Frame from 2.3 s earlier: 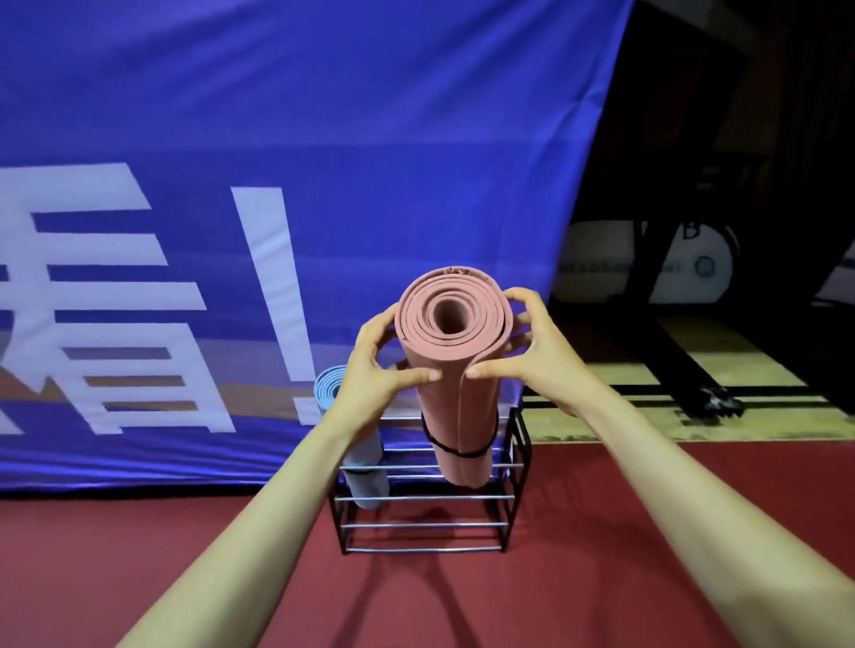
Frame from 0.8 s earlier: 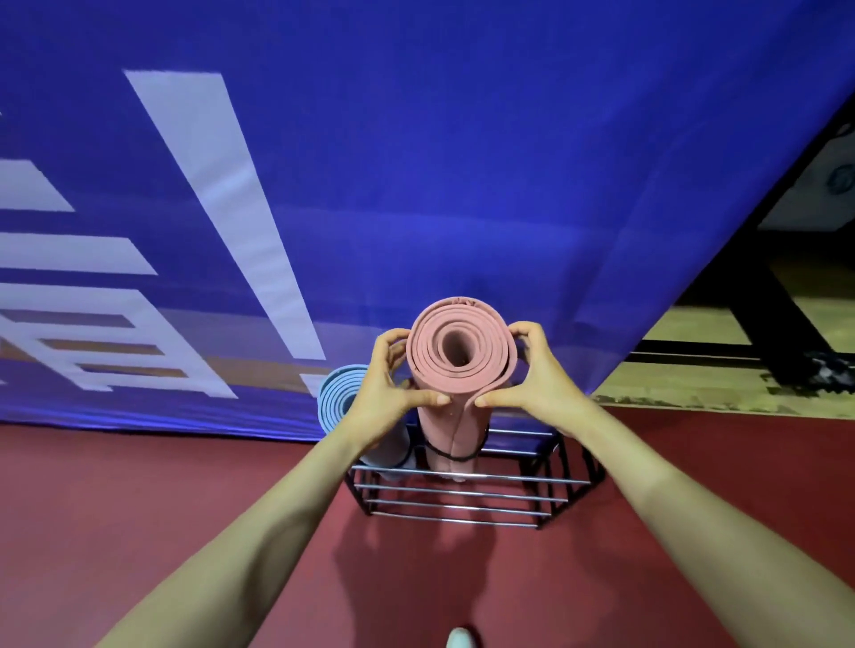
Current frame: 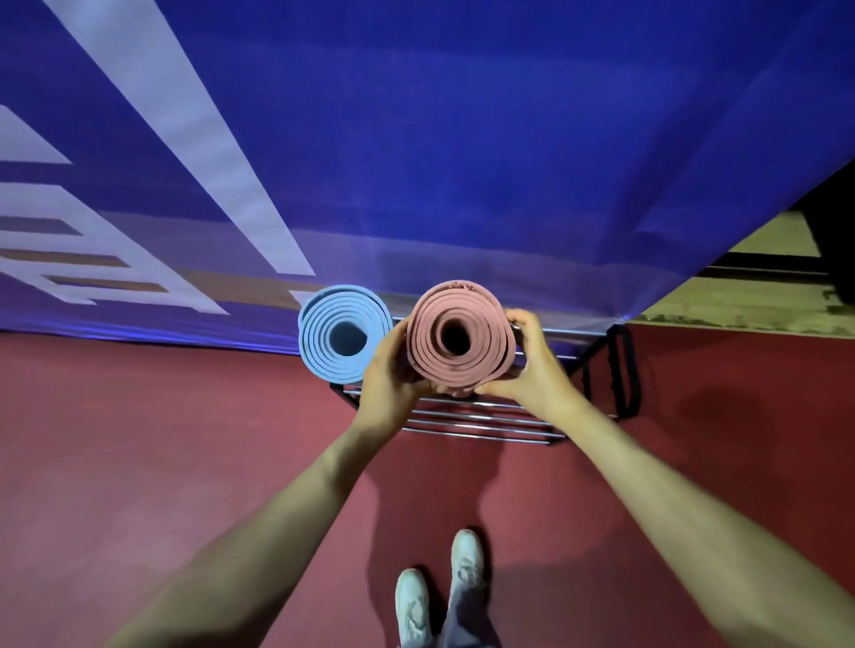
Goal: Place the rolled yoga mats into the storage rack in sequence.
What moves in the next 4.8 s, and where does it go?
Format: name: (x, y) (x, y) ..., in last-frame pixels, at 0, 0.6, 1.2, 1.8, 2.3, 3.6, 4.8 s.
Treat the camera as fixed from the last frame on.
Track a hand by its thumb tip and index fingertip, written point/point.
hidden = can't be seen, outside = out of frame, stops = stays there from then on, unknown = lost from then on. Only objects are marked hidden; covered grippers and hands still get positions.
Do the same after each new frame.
rolled pink yoga mat: (460, 345) (462, 346) (454, 358) (443, 365) (440, 354) stops
left hand: (447, 391)/(425, 325) (456, 382)/(429, 333) (446, 387)/(413, 336) (434, 395)/(416, 380) (441, 377)/(421, 352) (450, 388)/(439, 368) outside
right hand: (474, 393)/(499, 323) (474, 390)/(494, 324) (468, 388)/(476, 329) (454, 386)/(464, 331) (457, 369)/(468, 326) (469, 374)/(488, 328) outside

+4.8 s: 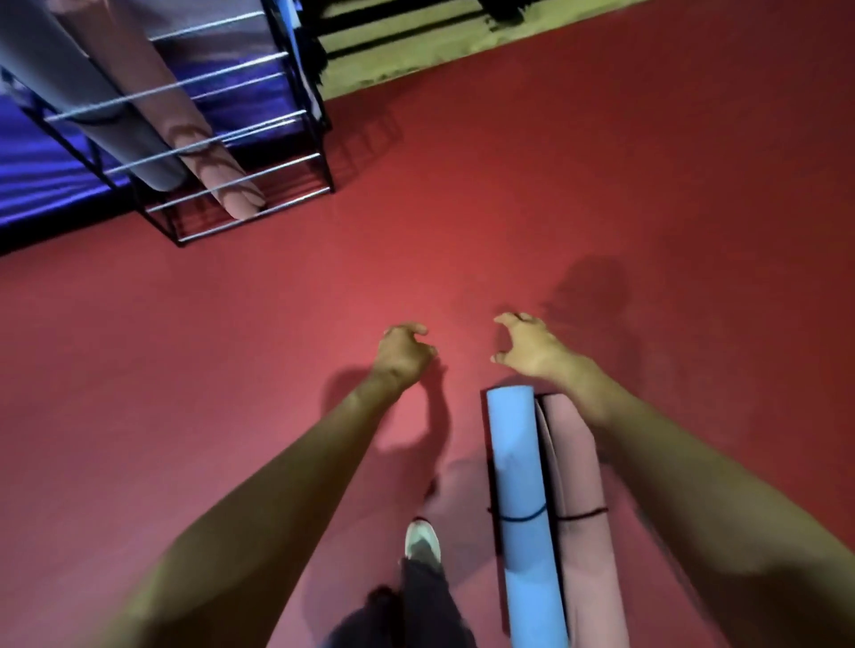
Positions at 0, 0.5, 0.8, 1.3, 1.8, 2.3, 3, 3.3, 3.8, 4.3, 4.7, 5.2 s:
rolled blue yoga mat: (522, 514) (522, 514) (522, 514) (525, 517) (519, 531) (509, 554) outside outside outside outside outside outside
left hand: (431, 354)/(423, 337) (505, 512)/(498, 488) (515, 550)/(503, 522) (512, 493)/(500, 490) (511, 523)/(509, 524) (480, 554)/(479, 540) outside/(525, 613) outside outside outside/(35, 505) outside outside
right hand: (491, 357)/(497, 319) (570, 540)/(577, 489) (569, 563)/(570, 522) (536, 486)/(550, 468) (517, 500)/(530, 477) (520, 564)/(526, 532) outside/(605, 585) outside/(615, 641) outside (411, 618)/(415, 277) outside outside

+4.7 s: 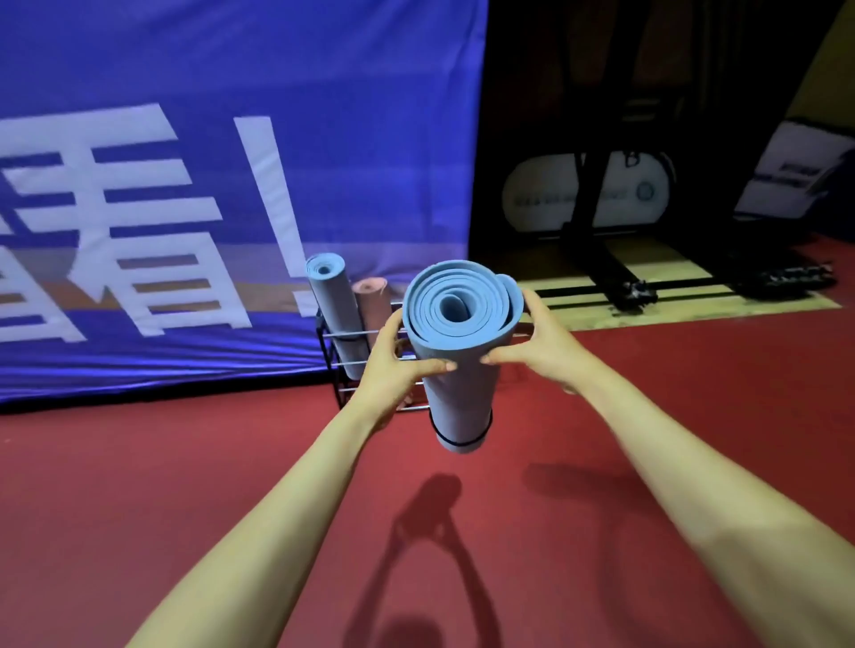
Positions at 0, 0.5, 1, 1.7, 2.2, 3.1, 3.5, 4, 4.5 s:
rolled blue yoga mat: (460, 363) (431, 249) (411, 233) (415, 267) (415, 298) (412, 341) stops
left hand: (457, 369)/(428, 309) (420, 236)/(399, 203) (401, 214)/(386, 190) (412, 233)/(398, 224) (409, 267)/(399, 256) (406, 311)/(393, 302) (402, 311)/(388, 302) (405, 305)/(397, 304) (411, 363)/(405, 349)
right hand: (481, 363)/(494, 286) (436, 227)/(443, 174) (416, 207)/(418, 170) (420, 232)/(422, 209) (419, 268)/(421, 247) (412, 312)/(415, 295) (412, 310)/(415, 292) (429, 311)/(428, 297) (455, 362)/(458, 341)

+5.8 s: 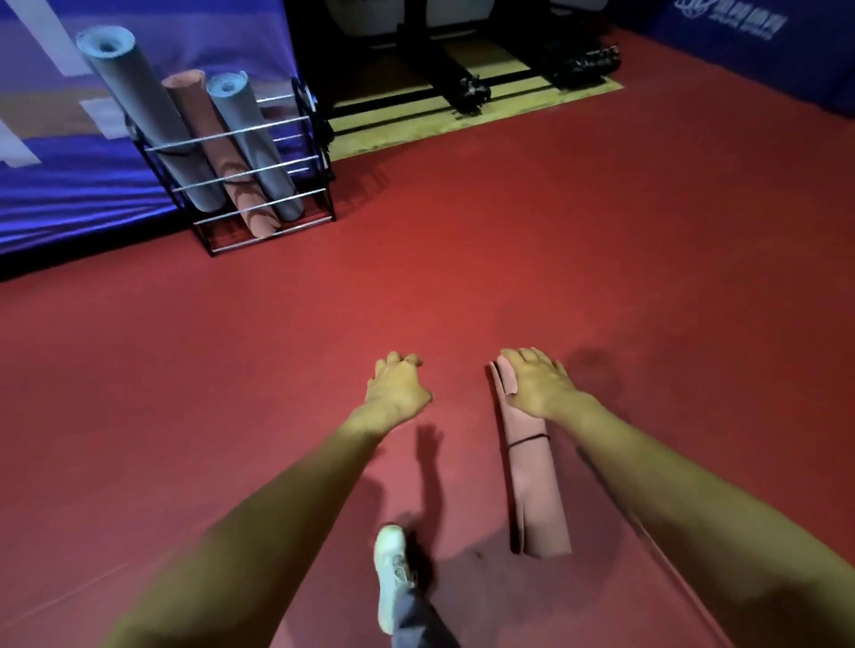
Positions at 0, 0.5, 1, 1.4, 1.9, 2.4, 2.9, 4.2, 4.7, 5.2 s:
rolled pink yoga mat: (529, 448) (529, 448) (529, 448) (529, 448) (530, 443) (562, 416) (582, 366) (546, 252) (425, 17) outside
left hand: (428, 392)/(416, 359) (537, 433)/(518, 398) (578, 406)/(554, 394) (532, 415)/(512, 412) (522, 419)/(512, 428) (562, 386)/(533, 390) (596, 373)/(564, 344) (554, 269)/(489, 230) (421, 49)/outside outside
right hand: (504, 394)/(502, 346) (605, 438)/(607, 392) (619, 411)/(608, 385) (564, 422)/(567, 406) (538, 415)/(537, 418) (566, 400)/(566, 391) (594, 384)/(593, 346) (578, 260)/(548, 199) (448, 37)/outside outside

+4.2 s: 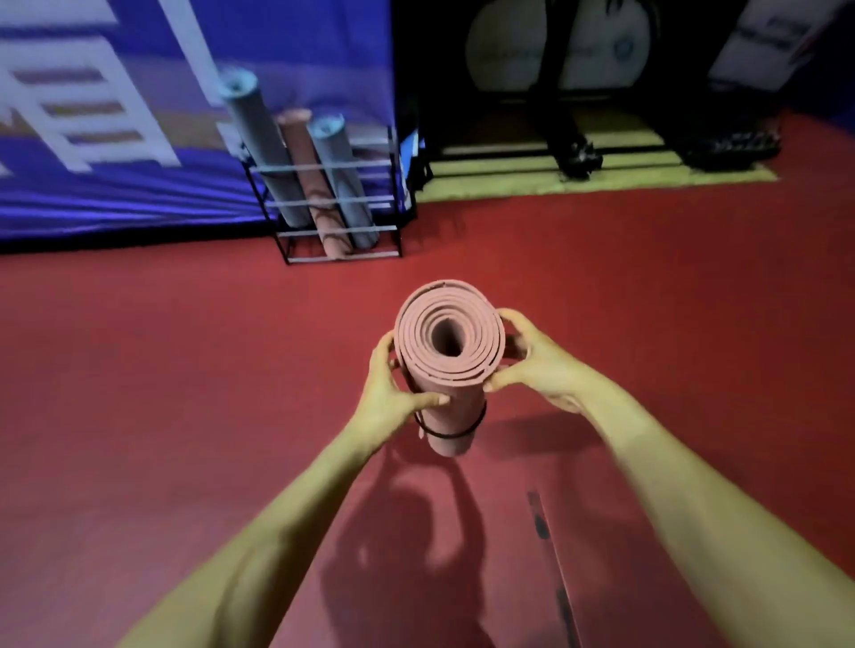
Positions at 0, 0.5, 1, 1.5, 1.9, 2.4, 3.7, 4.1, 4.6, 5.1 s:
rolled pink yoga mat: (450, 378) (376, 116) (325, 8) outside outside outside (334, 34) (344, 53) (352, 85) (355, 79)
left hand: (450, 402)/(410, 333) (377, 141)/(349, 62) (332, 22)/outside outside outside outside (334, 36)/(317, 36) (346, 57)/(331, 49) (352, 91)/(340, 81) (354, 84)/(344, 73)
right hand: (485, 399)/(482, 318) (409, 132)/(408, 71) (350, 16)/outside outside outside outside (344, 32)/(345, 13) (358, 60)/(360, 46) (367, 99)/(371, 77) (366, 92)/(370, 75)

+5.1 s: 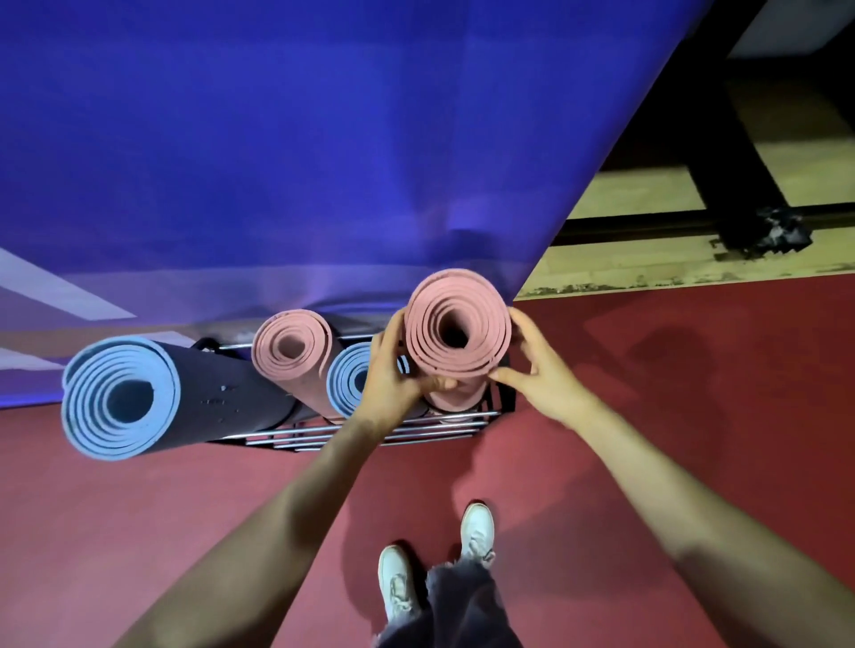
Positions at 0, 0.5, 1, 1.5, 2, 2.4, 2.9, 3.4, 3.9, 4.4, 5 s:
rolled pink yoga mat: (457, 341) (460, 337) (460, 354) (461, 336) (455, 349) (464, 340) (455, 361) stops
left hand: (463, 384)/(422, 308) (461, 381)/(418, 304) (469, 401)/(422, 326) (462, 378)/(425, 301) (464, 386)/(423, 329) (462, 378)/(430, 312) (450, 390)/(417, 345) (436, 387)/(404, 338) (428, 433)/(397, 384) (433, 481)/(393, 427) (457, 391)/(410, 307)
right hand: (486, 375)/(497, 309) (489, 369)/(506, 305) (499, 392)/(513, 329) (493, 371)/(513, 314) (485, 383)/(495, 333) (490, 381)/(508, 311) (478, 388)/(484, 335) (479, 394)/(488, 341) (495, 435)/(499, 368) (514, 473)/(510, 403) (464, 400)/(477, 306)

